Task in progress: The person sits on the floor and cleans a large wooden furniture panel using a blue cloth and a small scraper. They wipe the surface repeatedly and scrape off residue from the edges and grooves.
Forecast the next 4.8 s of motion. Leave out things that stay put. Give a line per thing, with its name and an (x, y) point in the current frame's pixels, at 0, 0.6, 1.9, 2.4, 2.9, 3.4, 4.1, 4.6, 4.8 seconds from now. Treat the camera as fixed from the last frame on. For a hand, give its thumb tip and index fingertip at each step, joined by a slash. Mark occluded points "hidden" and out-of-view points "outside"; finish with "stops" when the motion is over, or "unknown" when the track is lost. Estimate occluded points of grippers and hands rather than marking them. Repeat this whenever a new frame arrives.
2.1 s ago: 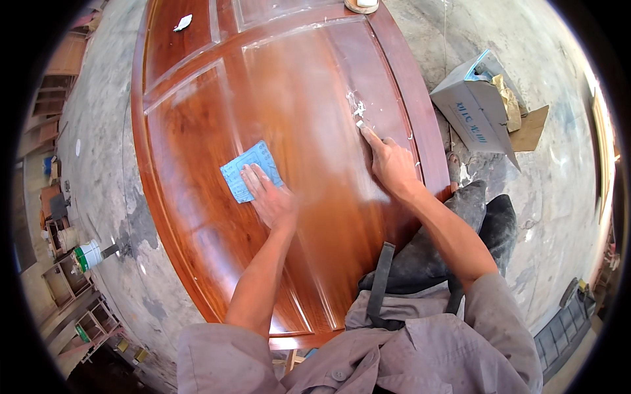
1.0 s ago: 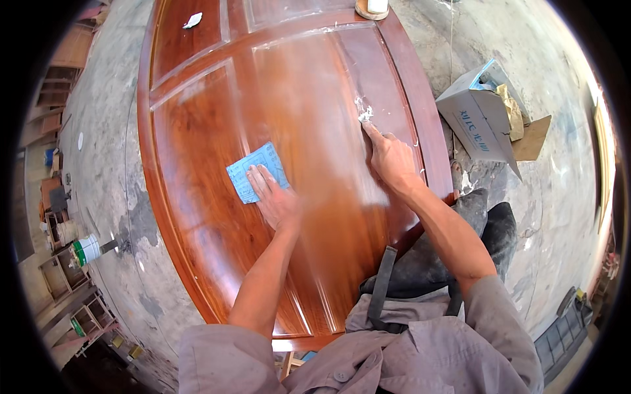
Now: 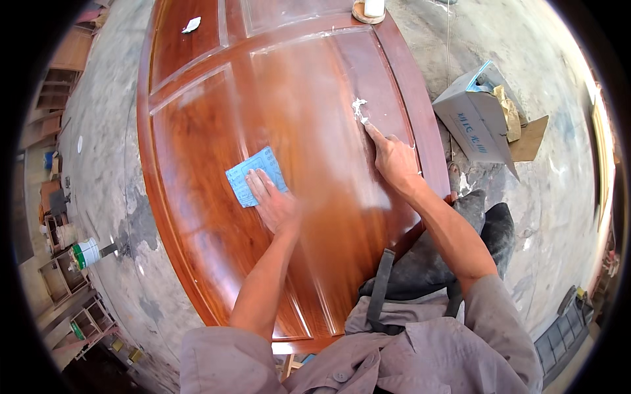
small metal scraper: (368, 125) (366, 119) (363, 115) (362, 114) (365, 130) (360, 125) (361, 118) (358, 114) (357, 124)
right hand: (379, 150)/(371, 131) (382, 145)/(369, 125) (379, 135)/(363, 116) (375, 130)/(362, 112) (376, 154)/(368, 133) (374, 148)/(363, 129) (373, 141)/(360, 121) stops

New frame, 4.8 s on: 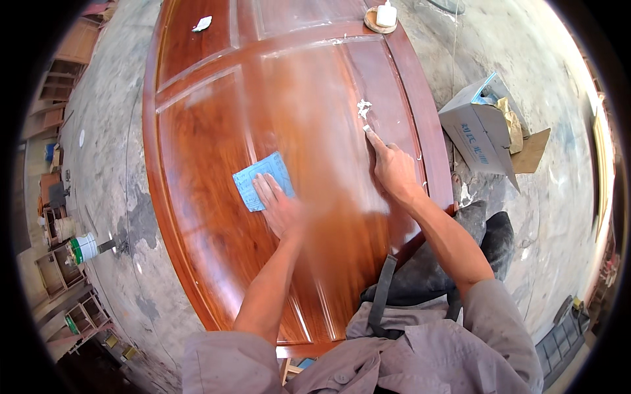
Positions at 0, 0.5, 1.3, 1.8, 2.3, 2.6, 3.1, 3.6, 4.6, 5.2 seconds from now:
blue sanding cloth: (263, 181) (266, 179) (267, 178) (265, 181) (265, 179) (265, 180) (264, 180) (271, 177) (337, 170) (337, 166)
small metal scraper: (369, 131) (369, 117) (369, 114) (374, 139) (376, 126) (371, 114) (379, 129) (381, 112) (500, 186) (497, 183)
left hand: (292, 195)/(266, 174) (291, 193)/(267, 173) (293, 194)/(268, 172) (291, 195)/(266, 173) (291, 191)/(266, 174) (289, 191)/(265, 173) (291, 192)/(265, 173) (294, 191)/(273, 170) (354, 185)/(357, 161) (338, 164)/(336, 154)
right hand: (383, 148)/(370, 127) (383, 144)/(370, 123) (381, 139)/(367, 119) (384, 155)/(376, 134) (391, 150)/(378, 128) (389, 138)/(373, 116) (395, 146)/(381, 126) (394, 139)/(381, 120) (501, 206)/(504, 186) (498, 202)/(503, 184)

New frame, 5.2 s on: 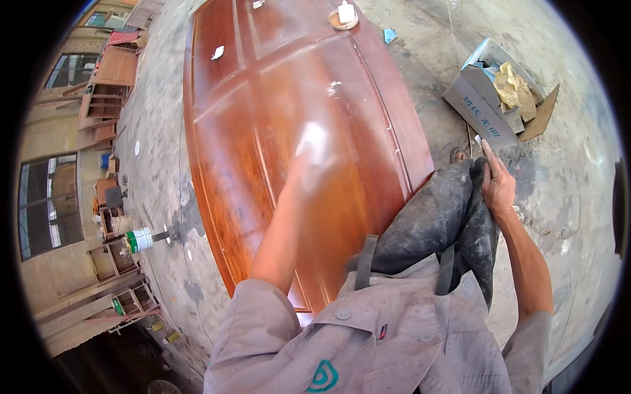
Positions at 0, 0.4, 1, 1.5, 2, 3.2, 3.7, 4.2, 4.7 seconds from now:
blue sanding cloth: (314, 144) (319, 144) (333, 164) (333, 156) (336, 155) (344, 179) (329, 122) (335, 135) (321, 101)
small metal scraper: (480, 142) (482, 141) (484, 141) (490, 143) (499, 150) (503, 152) (497, 149) (505, 153) (501, 153)
left hand: (310, 141)/(315, 135) (316, 149)/(316, 137) (342, 181)/(350, 157) (358, 168)/(354, 149) (351, 162)/(350, 146) (363, 187)/(361, 169) (351, 139)/(349, 124) (349, 136)/(348, 122) (341, 114)/(339, 101)
right hand: (488, 164)/(485, 141) (489, 163)/(487, 140) (492, 164)/(489, 141) (496, 164)/(494, 142) (505, 169)/(504, 147) (506, 171)/(507, 150) (502, 172)/(502, 149) (507, 176)/(507, 153) (506, 176)/(506, 153)

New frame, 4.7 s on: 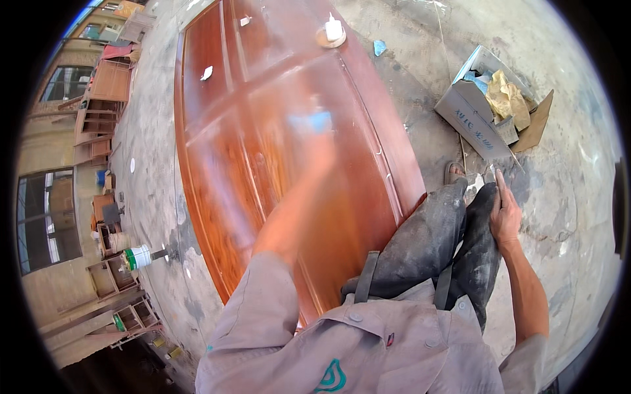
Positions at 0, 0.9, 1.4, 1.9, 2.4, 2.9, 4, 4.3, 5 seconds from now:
blue sanding cloth: (310, 125) (313, 129) (325, 156) (302, 117) (322, 156) (324, 156) (319, 168) (323, 174) (312, 161)
small metal scraper: (494, 171) (500, 173) (507, 175) (501, 173) (503, 174) (505, 173) (502, 168) stops
left hand: (330, 138)/(328, 124) (336, 138)/(331, 123) (339, 161)/(339, 144) (321, 131)/(323, 117) (332, 170)/(336, 150) (334, 169)/(335, 147) (344, 187)/(341, 168) (348, 201)/(346, 182) (333, 183)/(332, 164)

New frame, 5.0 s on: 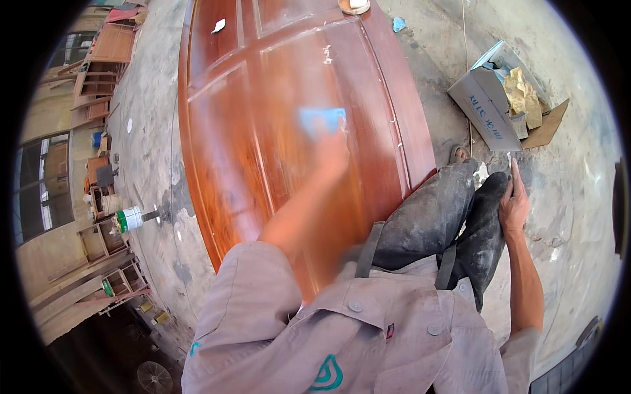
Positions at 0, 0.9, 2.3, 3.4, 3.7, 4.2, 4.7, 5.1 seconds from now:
blue sanding cloth: (322, 122) (255, 140) stops
small metal scraper: (511, 159) (462, 184) (365, 159) (362, 137) (361, 139) (360, 142) (362, 145) (357, 126)
left hand: (342, 146)/(343, 128) (276, 138)/(262, 129) (275, 138)/(260, 131) unknown
right hand: (511, 183)/(515, 162) (467, 212)/(466, 186) (375, 180)/(366, 159) (372, 157)/(363, 136) (374, 160)/(363, 139) (372, 163)/(361, 141) (374, 164)/(363, 143) (369, 144)/(360, 125)

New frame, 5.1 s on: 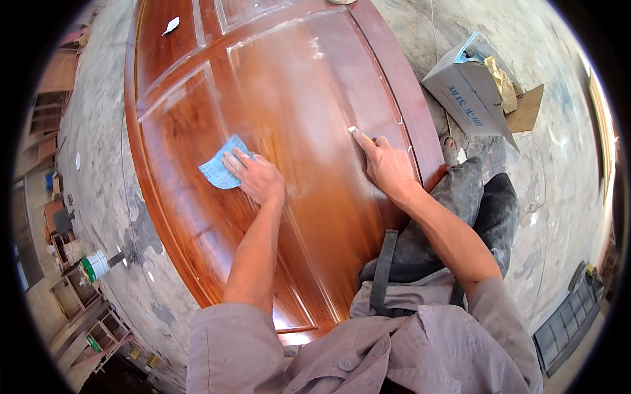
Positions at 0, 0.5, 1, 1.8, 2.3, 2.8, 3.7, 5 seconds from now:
small metal scraper: (355, 132) (360, 143) (351, 126) (353, 125) (348, 115) (344, 106) (341, 104) (347, 106)
right hand: (371, 151)/(358, 131) (378, 161)/(360, 140) (372, 145)/(354, 125) (370, 144)/(355, 125) (364, 132)/(350, 115) (361, 123)/(346, 106) (359, 125)/(343, 106) (364, 122)/(347, 103)

